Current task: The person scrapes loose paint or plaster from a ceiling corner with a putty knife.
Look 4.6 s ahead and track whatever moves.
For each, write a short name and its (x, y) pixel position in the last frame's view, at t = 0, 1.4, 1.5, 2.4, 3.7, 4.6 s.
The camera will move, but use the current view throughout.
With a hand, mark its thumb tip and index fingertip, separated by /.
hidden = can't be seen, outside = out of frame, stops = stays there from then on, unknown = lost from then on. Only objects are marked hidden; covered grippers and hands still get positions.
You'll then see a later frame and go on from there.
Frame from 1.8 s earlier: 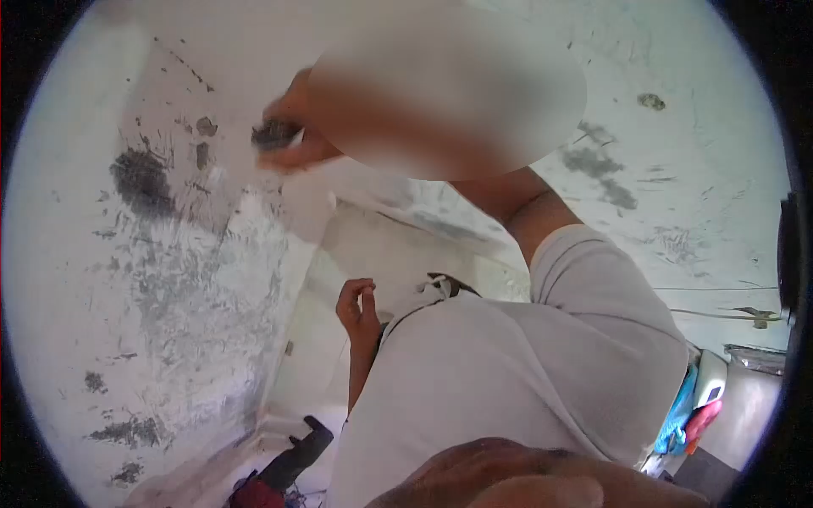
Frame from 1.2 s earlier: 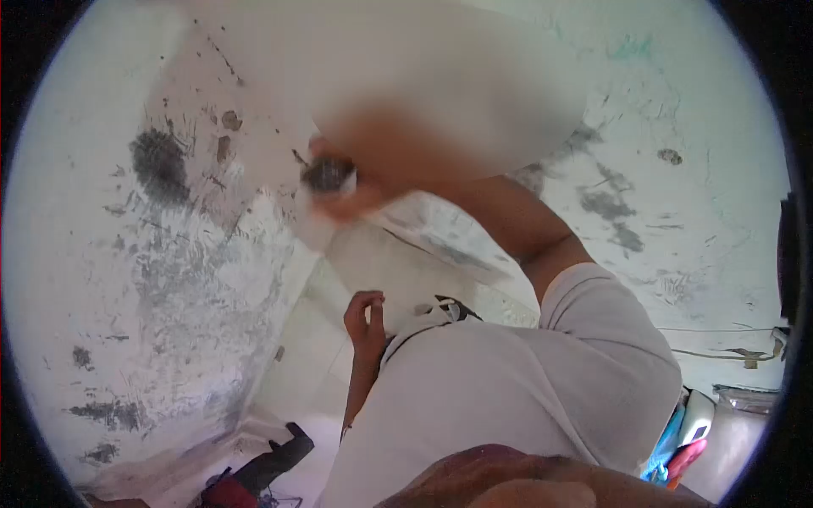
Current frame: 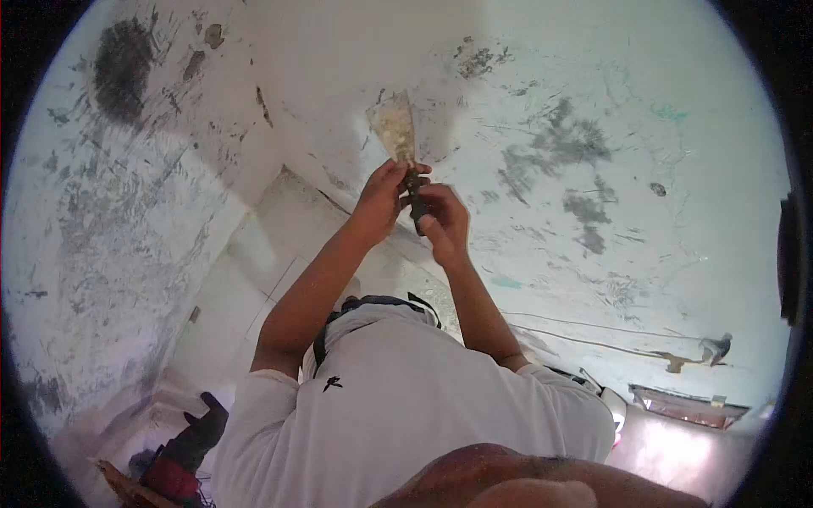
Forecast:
putty knife with black handle: (405, 160) (436, 129) (436, 129) (407, 153) (435, 125) (433, 128)
left hand: (401, 160)/(418, 167) (430, 145)/(447, 170) (430, 140)/(447, 165) (409, 176)/(420, 196) (427, 151)/(438, 177) (434, 161)/(440, 185)
right hand: (418, 216)/(426, 195) (436, 103)/(430, 109) (436, 101)/(431, 107) (399, 159)/(394, 158) (429, 115)/(443, 115) (427, 116)/(435, 115)

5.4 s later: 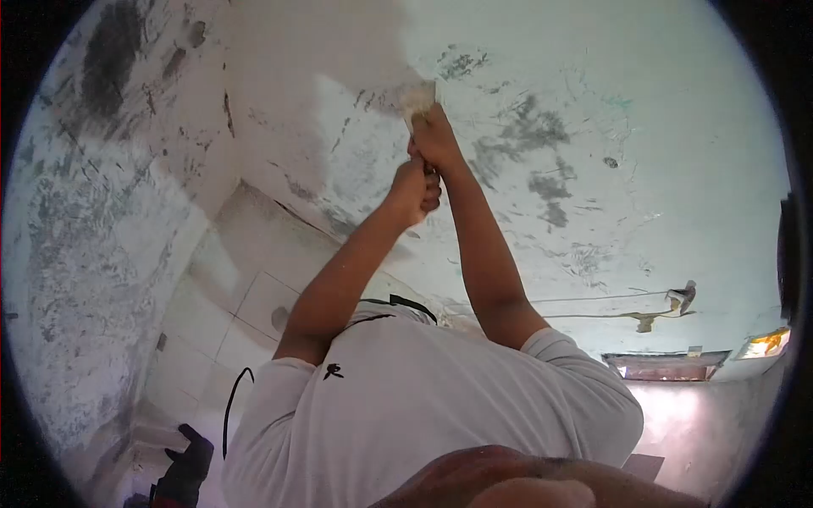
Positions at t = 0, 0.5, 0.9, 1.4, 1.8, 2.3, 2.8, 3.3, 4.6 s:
putty knife with black handle: (422, 128) (421, 122) (420, 117) (411, 181) (487, 164) (520, 115) (498, 117) (487, 131) (457, 102)
left hand: (421, 149)/(426, 170) (421, 150)/(428, 171) (419, 139)/(428, 164) (409, 184)/(429, 193) (400, 260)/(388, 251) (262, 311)/(257, 315) (369, 269)/(363, 265) stops
right hand: (410, 115)/(416, 112) (412, 116)/(421, 114) (414, 108)/(418, 104) (413, 223)/(433, 181) (489, 157)/(486, 156) (584, 150)/(540, 125) (519, 141)/(475, 115) (450, 118)/(455, 105) (433, 131)/(449, 116)

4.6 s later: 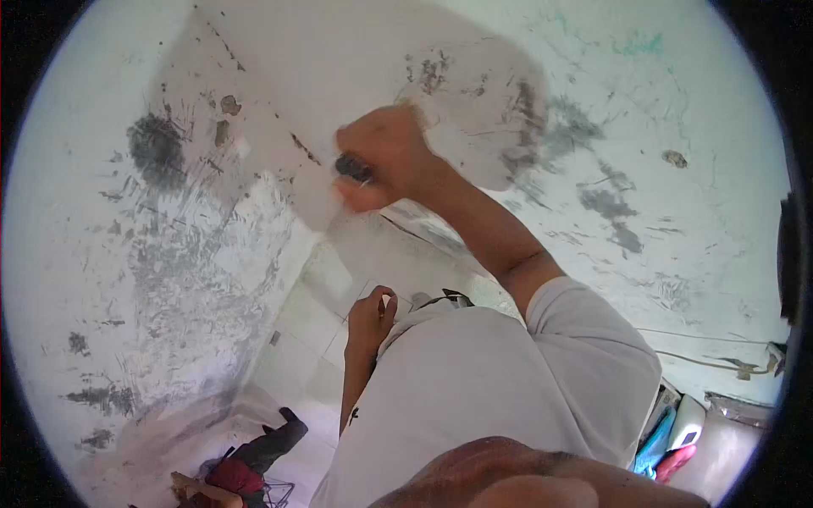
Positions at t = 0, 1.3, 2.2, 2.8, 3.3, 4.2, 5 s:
putty knife with black handle: (371, 150) (374, 191) (412, 180) (387, 143) (384, 171) (385, 156) (422, 176)
left hand: (397, 300)/(392, 296) (394, 310)/(390, 307) (395, 297)/(391, 294) (393, 290)/(390, 286) (389, 284)/(390, 284) (384, 287)/(384, 287) (393, 289)/(392, 286)
right hand: (340, 200)/(366, 171) (334, 243)/(350, 205) (366, 168)/(377, 153) (350, 196)/(369, 167) (344, 230)/(366, 190) (351, 197)/(368, 173) (462, 249)/(447, 209)

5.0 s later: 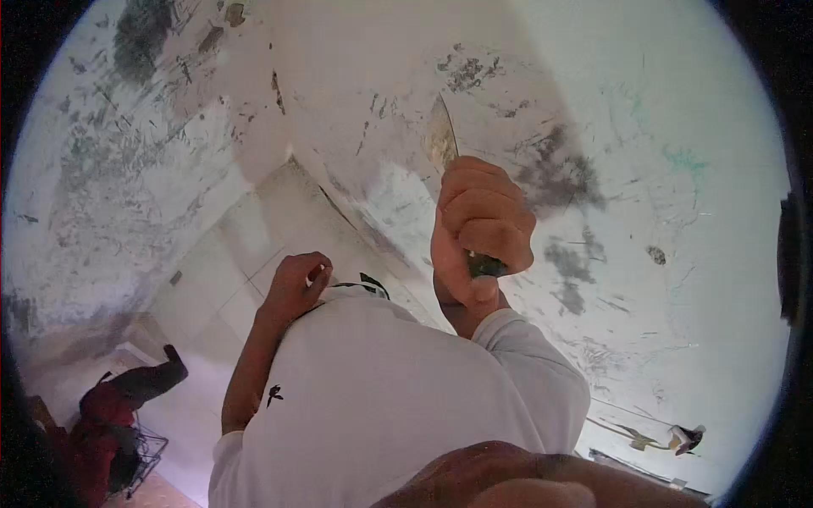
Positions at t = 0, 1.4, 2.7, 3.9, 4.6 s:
putty knife with black handle: (456, 175) (368, 166) (424, 134) (355, 105) (331, 119)
left hand: (327, 272)/(327, 269) (323, 259)/(323, 257) (317, 270)/(317, 267) (304, 265)/(304, 263) (296, 275)/(296, 274)
right hand: (481, 276)/(458, 220) (322, 188)/(348, 164) (471, 201)/(469, 157) (336, 86)/(375, 106) (332, 99)/(359, 117)

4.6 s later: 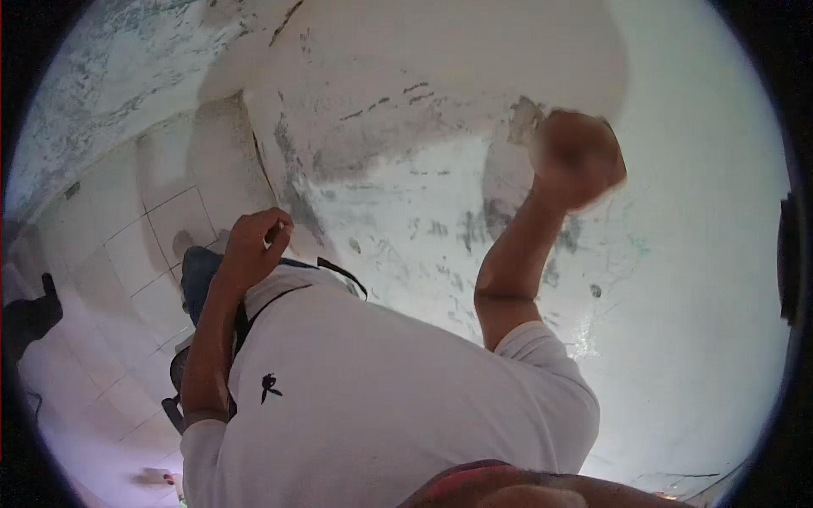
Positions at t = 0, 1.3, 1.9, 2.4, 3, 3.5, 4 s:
putty knife with black handle: (544, 133) (529, 120) (542, 140) (543, 140) (524, 130) (552, 142) (543, 152)
left hand: (286, 225)/(284, 223) (274, 232)/(273, 230) (267, 241)/(265, 237) (273, 238)/(273, 234) (275, 242)/(273, 239) (281, 235)/(280, 231) (275, 231)/(273, 228)
right hand: (580, 138)/(560, 148) (549, 107)/(549, 126) (571, 143)/(564, 152) (575, 138)/(565, 147) (540, 117)/(537, 138) (566, 126)/(551, 136) (559, 130)/(545, 142)

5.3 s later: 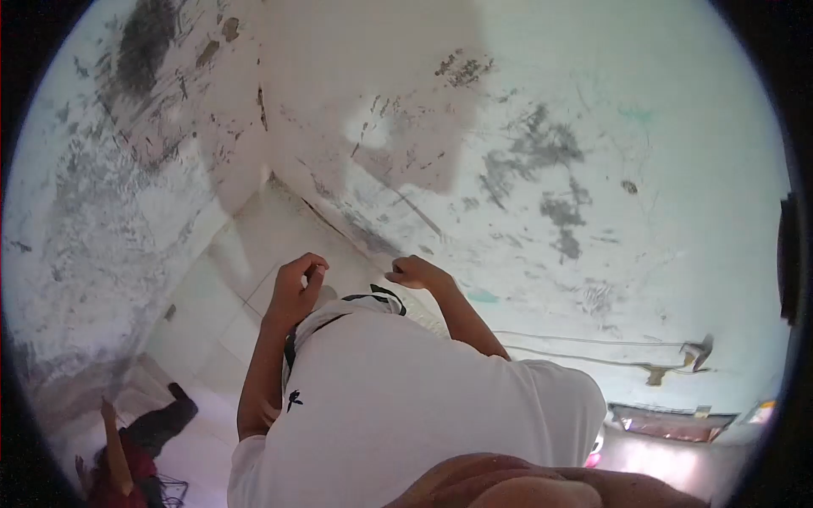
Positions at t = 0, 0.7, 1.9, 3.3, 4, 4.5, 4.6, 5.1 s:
putty knife with black handle: (398, 269) (291, 311) (393, 211) (431, 111) (413, 119) (407, 105) (415, 112) (406, 124)
left hand: (322, 268)/(323, 267) (276, 332)/(292, 333) (270, 318)/(280, 310) (324, 227)/(328, 223) (316, 218)/(321, 215) (300, 233)/(305, 228) (299, 230)/(305, 224) (304, 228)/(310, 222)
right hand: (387, 276)/(400, 273) (278, 314)/(285, 307) (432, 221)/(407, 217) (394, 113)/(406, 109) (372, 103)/(393, 115) (385, 104)/(393, 112) (393, 126)/(399, 130) (373, 120)/(386, 115)

